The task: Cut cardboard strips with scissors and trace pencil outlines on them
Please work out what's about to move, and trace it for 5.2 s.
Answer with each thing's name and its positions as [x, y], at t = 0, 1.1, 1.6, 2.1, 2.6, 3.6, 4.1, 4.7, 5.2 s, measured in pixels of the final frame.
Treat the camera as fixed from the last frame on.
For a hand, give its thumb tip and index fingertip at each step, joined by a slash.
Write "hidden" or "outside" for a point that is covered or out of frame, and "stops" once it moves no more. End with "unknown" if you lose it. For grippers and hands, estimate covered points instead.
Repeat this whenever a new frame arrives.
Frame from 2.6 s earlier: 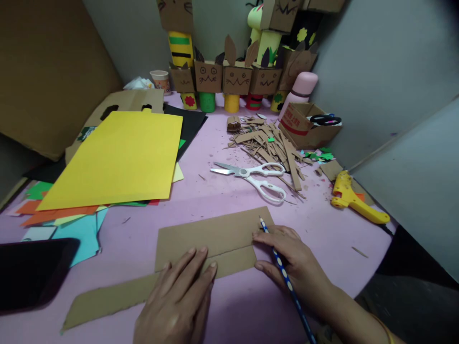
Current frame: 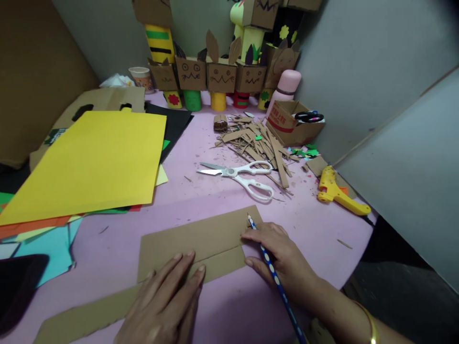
blue patterned pencil: [276, 279] [276, 282] [273, 282] [273, 282] [272, 282] [269, 307] [249, 304] stops
left hand: [198, 301]/[202, 269] [194, 295]/[204, 270] [196, 297]/[202, 270] [195, 294]/[202, 269] [197, 294]/[202, 270] [195, 292]/[202, 267] [190, 296]/[202, 269] stops
right hand: [250, 255]/[242, 240] [249, 257]/[241, 241] [246, 263]/[240, 242] [246, 263]/[240, 242] [246, 262]/[240, 242] [236, 278]/[221, 269] [224, 277]/[213, 287] [225, 277]/[215, 288] [223, 277]/[214, 290]

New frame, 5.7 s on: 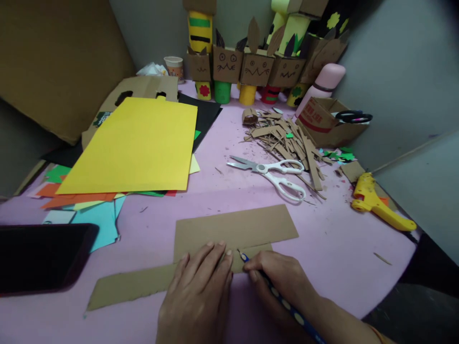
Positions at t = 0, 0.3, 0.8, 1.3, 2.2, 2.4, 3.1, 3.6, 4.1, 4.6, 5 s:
blue patterned pencil: [283, 301] [282, 301] [321, 290] [329, 295] [326, 297] [326, 296] [324, 296] [324, 296] [321, 296] stops
long narrow cardboard strip: [180, 275] [180, 275] [179, 275] [182, 275] [131, 302] [134, 295] [137, 291] stops
left hand: [221, 281]/[231, 257] [221, 280]/[230, 256] [225, 277]/[232, 255] [220, 279]/[229, 261] [186, 298]/[193, 271] [186, 298]/[196, 269] stops
right hand: [256, 268]/[246, 278] [257, 267]/[246, 278] [285, 251]/[277, 245] [294, 250]/[282, 241] [295, 251]/[282, 245] stops

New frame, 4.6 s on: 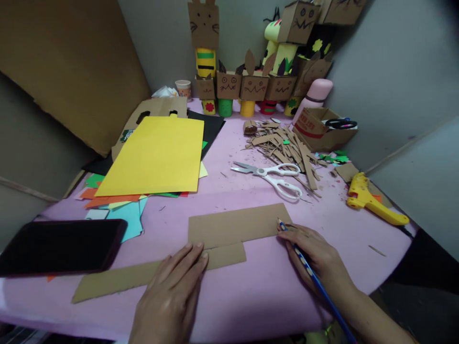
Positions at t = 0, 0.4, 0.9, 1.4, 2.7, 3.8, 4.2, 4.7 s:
blue patterned pencil: [316, 279] [315, 280] [309, 278] [250, 305] [248, 292] [259, 290] [269, 291] [335, 281]
right hand: [294, 244]/[279, 237] [293, 244]/[279, 237] [285, 244]/[274, 237] [231, 277]/[221, 286] [226, 261]/[215, 272] [226, 263]/[218, 269] [229, 261]/[224, 268] [298, 238]/[290, 231]

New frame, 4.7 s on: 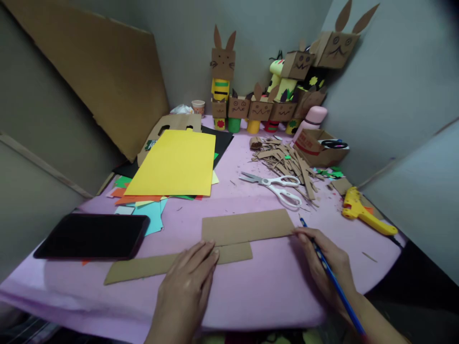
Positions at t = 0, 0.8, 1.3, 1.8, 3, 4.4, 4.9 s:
blue patterned pencil: [331, 274] [319, 258] [319, 259] [367, 236] [327, 187] [298, 203] [268, 222]
wide cardboard rectangle: [248, 227] [248, 227] [250, 228] [255, 197] [244, 171] [216, 172] [221, 172]
long narrow cardboard strip: [179, 263] [202, 275] [201, 278] [201, 278] hidden hidden hidden
left hand: [212, 267]/[219, 253] [229, 284]/[239, 274] [215, 246]/[212, 227] [211, 209]/[196, 193] [237, 171]/[233, 169] [247, 176]/[241, 176] [248, 179]/[243, 179]
right hand: [299, 237]/[292, 232] [299, 234]/[295, 224] [299, 236]/[294, 224] [320, 202]/[318, 199] [294, 169]/[297, 172] [272, 188]/[268, 185] [263, 214]/[251, 216]

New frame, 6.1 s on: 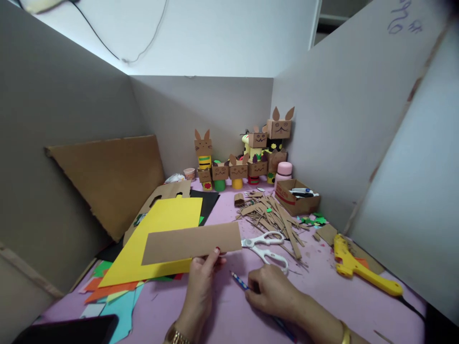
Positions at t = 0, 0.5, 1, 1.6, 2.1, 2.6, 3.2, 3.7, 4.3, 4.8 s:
blue patterned pencil: [263, 305] [276, 235] [284, 244] [299, 260] hidden hidden hidden hidden hidden hidden
wide cardboard rectangle: [193, 243] [207, 242] [228, 246] [228, 246] [236, 241] [239, 241] [246, 237] [255, 231] [257, 239] [248, 245]
left hand: [221, 247]/[221, 250] [230, 253]/[229, 252] [237, 254]/[243, 265] [244, 261]/[243, 260] [232, 253]/[235, 254] [235, 255]/[239, 261] [216, 247]/[221, 255] [236, 258]/[238, 266] [259, 286]/[254, 295] [250, 274]/[251, 266]
right hand: [251, 291]/[251, 298] [280, 238]/[275, 239] [259, 252]/[257, 261] [259, 255]/[255, 251] [263, 247]/[264, 247] [266, 244]/[266, 243] [275, 233]/[278, 230] [281, 229]/[283, 226] [280, 235]/[282, 231] [274, 235]/[277, 232]

